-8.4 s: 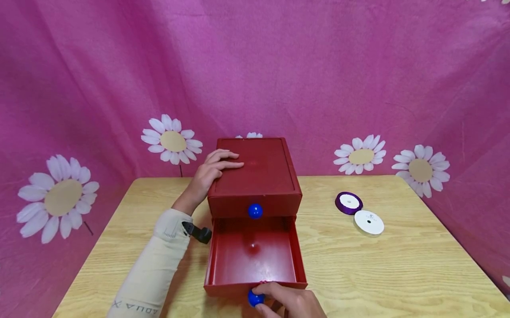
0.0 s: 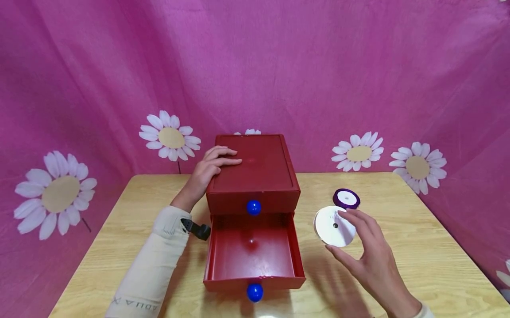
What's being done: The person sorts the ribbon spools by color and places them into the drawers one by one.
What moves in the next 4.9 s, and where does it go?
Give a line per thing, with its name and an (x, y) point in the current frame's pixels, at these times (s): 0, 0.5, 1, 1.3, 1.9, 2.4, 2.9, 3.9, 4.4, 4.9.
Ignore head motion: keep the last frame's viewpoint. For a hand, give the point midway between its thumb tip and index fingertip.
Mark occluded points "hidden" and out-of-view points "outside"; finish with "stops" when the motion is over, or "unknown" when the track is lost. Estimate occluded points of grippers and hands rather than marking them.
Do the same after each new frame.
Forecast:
white ribbon spool: (335, 226) (321, 231) (300, 232) (284, 233) (263, 237) (258, 238) (254, 241) (254, 247) stops
right hand: (333, 229) (320, 233) (302, 234) (288, 237) (270, 241) (266, 241) (261, 246) (260, 252) stops

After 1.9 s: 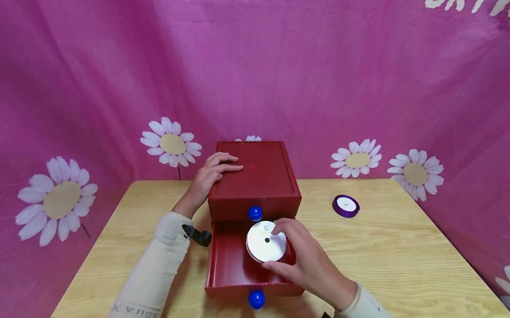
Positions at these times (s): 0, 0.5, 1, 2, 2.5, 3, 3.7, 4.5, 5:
white ribbon spool: (266, 241) (260, 241) (255, 245) (255, 253) (256, 257) (259, 253) stops
right hand: (271, 246) (267, 246) (262, 251) (262, 257) (262, 255) (263, 257) (273, 299) (265, 313) (257, 310)

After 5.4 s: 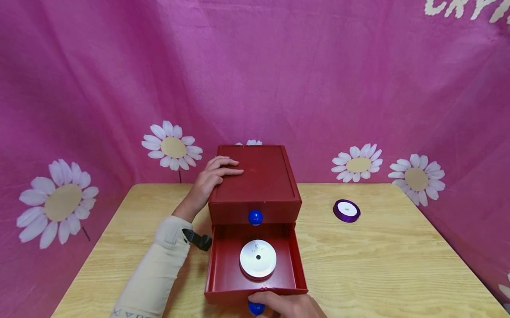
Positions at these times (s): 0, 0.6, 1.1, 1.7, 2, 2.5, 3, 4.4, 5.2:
red middle drawer with blue knob: (256, 271) (257, 268) (256, 262) (257, 258) (257, 257) (257, 252) (256, 248) (255, 238) (255, 235)
right hand: (253, 310) (254, 302) (256, 289) (256, 279) (256, 278) (257, 270) (257, 263) (256, 243) (255, 237)

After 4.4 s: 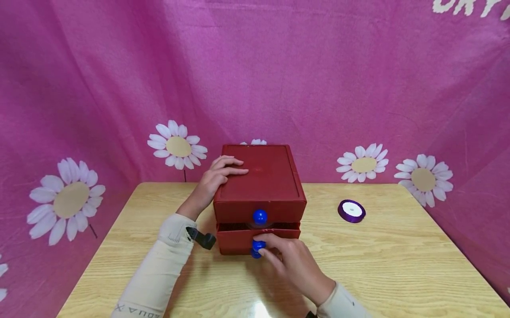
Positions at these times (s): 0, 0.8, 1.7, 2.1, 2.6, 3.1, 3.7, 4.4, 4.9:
right hand: (260, 242) (260, 236) (260, 235) (260, 234) (265, 236) (271, 243) (264, 251) (258, 251) (257, 251)

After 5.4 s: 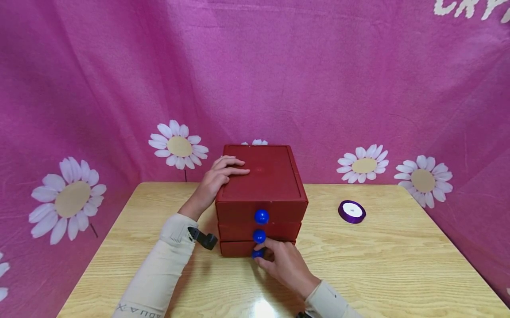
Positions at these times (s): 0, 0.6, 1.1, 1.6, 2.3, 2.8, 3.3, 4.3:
red bottom drawer with blue knob: (257, 250) (258, 253) (258, 256) (258, 257) (259, 260) (260, 263) (260, 266) (261, 274)
right hand: (258, 251) (258, 256) (259, 261) (260, 264) (260, 271) (259, 277) (260, 282) (261, 298)

